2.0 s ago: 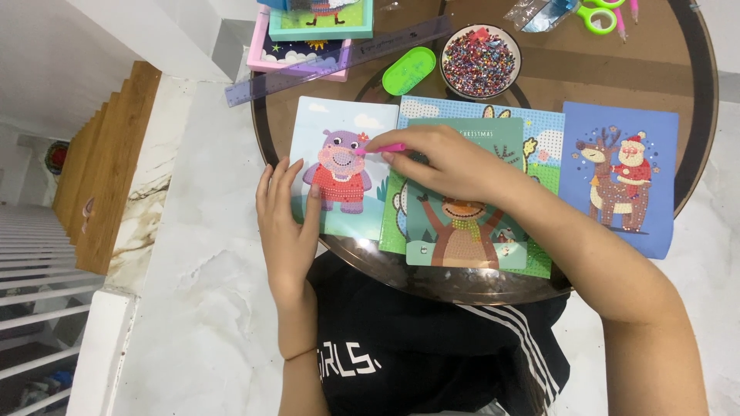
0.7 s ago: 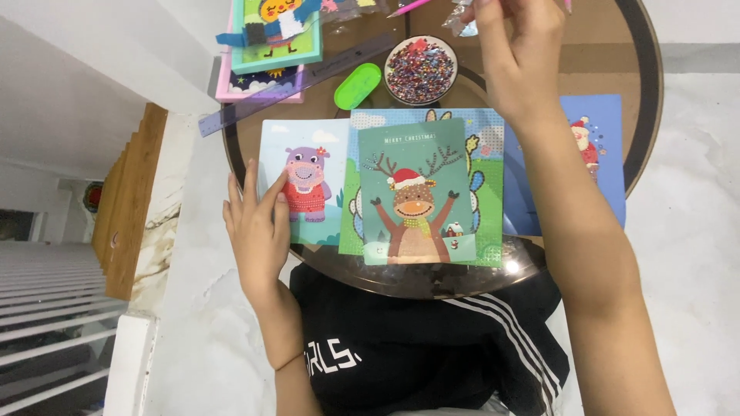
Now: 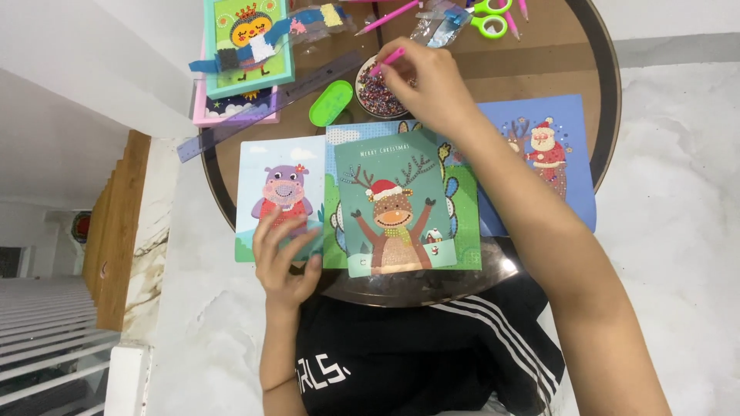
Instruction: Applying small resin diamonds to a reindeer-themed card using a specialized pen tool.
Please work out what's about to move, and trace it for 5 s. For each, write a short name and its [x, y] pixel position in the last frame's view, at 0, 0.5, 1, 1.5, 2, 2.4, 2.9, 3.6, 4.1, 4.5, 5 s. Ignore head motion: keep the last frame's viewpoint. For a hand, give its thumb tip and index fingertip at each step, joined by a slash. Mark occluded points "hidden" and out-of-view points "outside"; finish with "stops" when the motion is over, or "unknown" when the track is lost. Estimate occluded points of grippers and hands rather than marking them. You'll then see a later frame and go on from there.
pink diamond applicator pen: [391, 59] [386, 69] [385, 73] [387, 70] [389, 64] [394, 51] [417, 34] [455, 14] [610, 105] outside [629, 211]
left hand: [316, 253]/[316, 230] [350, 260]/[338, 221] [351, 260]/[336, 218] [350, 258]/[334, 217] [349, 258]/[335, 217] [347, 260]/[322, 226] [360, 280]/[341, 227] [362, 275]/[352, 225] [360, 278]/[351, 227] [356, 283]/[348, 230] [348, 280]/[344, 228]
right hand: [385, 68]/[379, 65] [380, 76]/[368, 76] [379, 81]/[368, 80] [382, 77]/[371, 79] [381, 71]/[373, 71] [383, 52]/[386, 60] [432, 7]/[427, 16] outside/[476, 14] unknown

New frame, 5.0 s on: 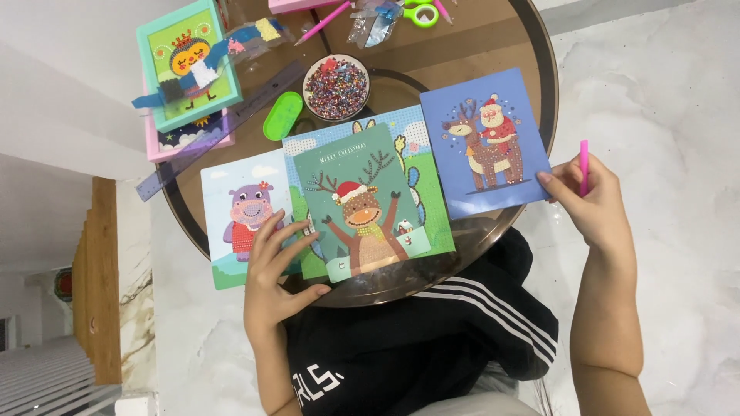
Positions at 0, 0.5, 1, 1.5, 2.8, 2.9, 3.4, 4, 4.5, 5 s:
pink diamond applicator pen: [584, 169] [585, 173] [665, 165] hidden [364, 10] [353, 14] [334, 49] [328, 59] [327, 56] [334, 35]
left hand: [330, 287]/[317, 236] [337, 283]/[318, 236] [338, 281]/[318, 238] [338, 278]/[318, 231] [335, 275]/[317, 231] [335, 276]/[317, 232] [334, 276]/[316, 231] [333, 276]/[316, 231] [326, 259]/[308, 214] [298, 145]/[309, 119]
right hand: [542, 177]/[582, 187] [542, 187]/[583, 189] [687, 135]/[666, 156] unknown

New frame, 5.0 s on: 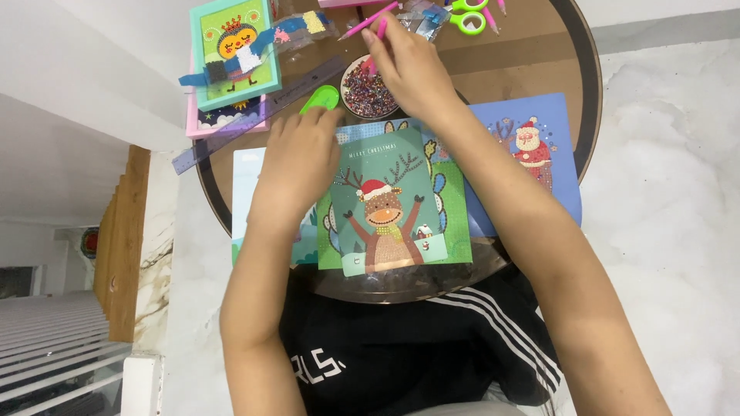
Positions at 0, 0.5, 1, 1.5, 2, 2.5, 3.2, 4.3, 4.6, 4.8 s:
pink diamond applicator pen: [378, 37] [397, 25] [396, 24] [385, 46] [384, 46] [385, 43] [385, 36] [380, 40] [382, 38] [385, 33]
left hand: [328, 140]/[342, 116] [366, 109]/[381, 87] [360, 111]/[376, 92] [356, 113]/[367, 90] [358, 96]/[367, 87] [358, 89]/[359, 91] [336, 108]/[305, 86] [335, 113]/[316, 79] [329, 113]/[315, 70] [328, 108]/[312, 58]
right hand: [367, 34]/[380, 50] [386, 18]/[396, 33] [383, 21]/[393, 36] [374, 39]/[392, 58] [373, 40]/[391, 60] [374, 39]/[391, 57] [373, 31]/[375, 42] [369, 35]/[371, 44] [369, 34]/[368, 42] [375, 25]/[372, 38]

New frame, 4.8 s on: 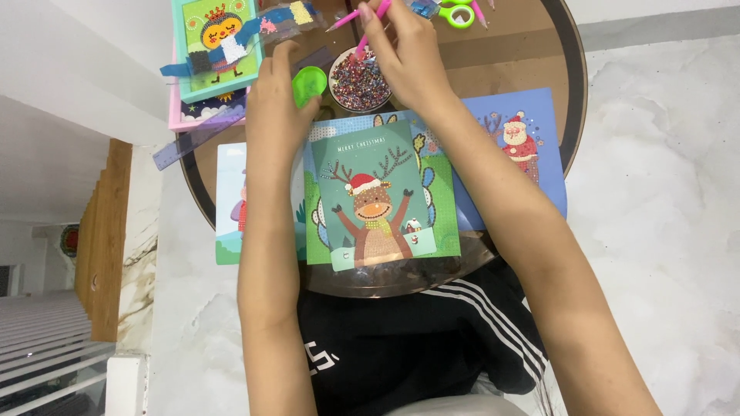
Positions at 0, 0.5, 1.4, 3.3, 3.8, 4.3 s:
pink diamond applicator pen: [373, 22] [357, 39] [356, 41] hidden [472, 135] [478, 144]
green oval plastic tray: [304, 87] [339, 90] [341, 93] [338, 93] [341, 96] [345, 97]
left hand: [316, 100]/[299, 48] [349, 107]/[338, 40] [353, 109]/[342, 46] [349, 108]/[342, 50] [351, 111]/[347, 53] [356, 113]/[353, 56]
right hand: [363, 13]/[360, 27] [343, 35]/[348, 48] [341, 42]/[359, 59] unknown

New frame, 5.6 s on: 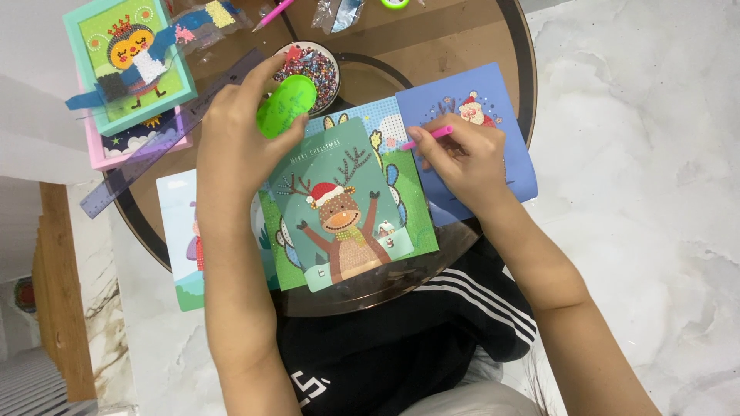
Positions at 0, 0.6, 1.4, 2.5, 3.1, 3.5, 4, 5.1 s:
green oval plastic tray: [286, 105] [284, 105] [288, 106] [294, 107] [291, 107] [290, 107] [293, 106] [314, 130]
left hand: [301, 120]/[284, 57] [301, 120]/[283, 58] [301, 121]/[284, 58] [302, 121]/[287, 58] [303, 121]/[287, 59] [301, 122]/[288, 60] [302, 121]/[289, 61] [331, 145]/[328, 86]
right hand: [414, 131]/[420, 144] [414, 131]/[419, 145] [416, 131]/[421, 145] [419, 129]/[419, 138] [421, 127]/[425, 139] [421, 128]/[424, 142] [418, 130]/[423, 143] [442, 118]/[436, 120]

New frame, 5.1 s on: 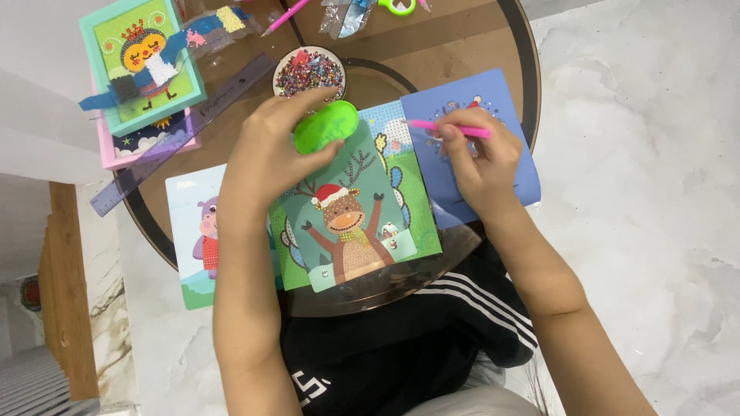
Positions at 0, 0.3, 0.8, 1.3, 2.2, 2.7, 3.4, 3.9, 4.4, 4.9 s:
pink diamond applicator pen: [451, 128] [452, 127] [451, 118] [451, 118] [549, 127] [529, 119] [305, 24] [316, 33] [317, 40] [312, 44]
green oval plastic tray: [325, 127] [302, 118] [233, 109] [230, 121] [243, 127] [243, 125] [231, 127] stops
left hand: [337, 147]/[335, 89] [313, 135]/[309, 84] [256, 111]/[235, 82] [259, 125]/[243, 101] [265, 127]/[248, 91] [264, 127]/[248, 90] [260, 113]/[282, 97] [292, 116]/[318, 104] [290, 114]/[300, 87] [286, 113]/[301, 86]
right hand: [447, 121]/[441, 124] [455, 122]/[442, 122] [462, 121]/[439, 115] [461, 121]/[438, 113] [540, 142]/[524, 122] [513, 134]/[499, 119] [300, 33]/[285, 25] [308, 42]/[315, 53] [309, 48]/[312, 53] [304, 51]/[311, 56]

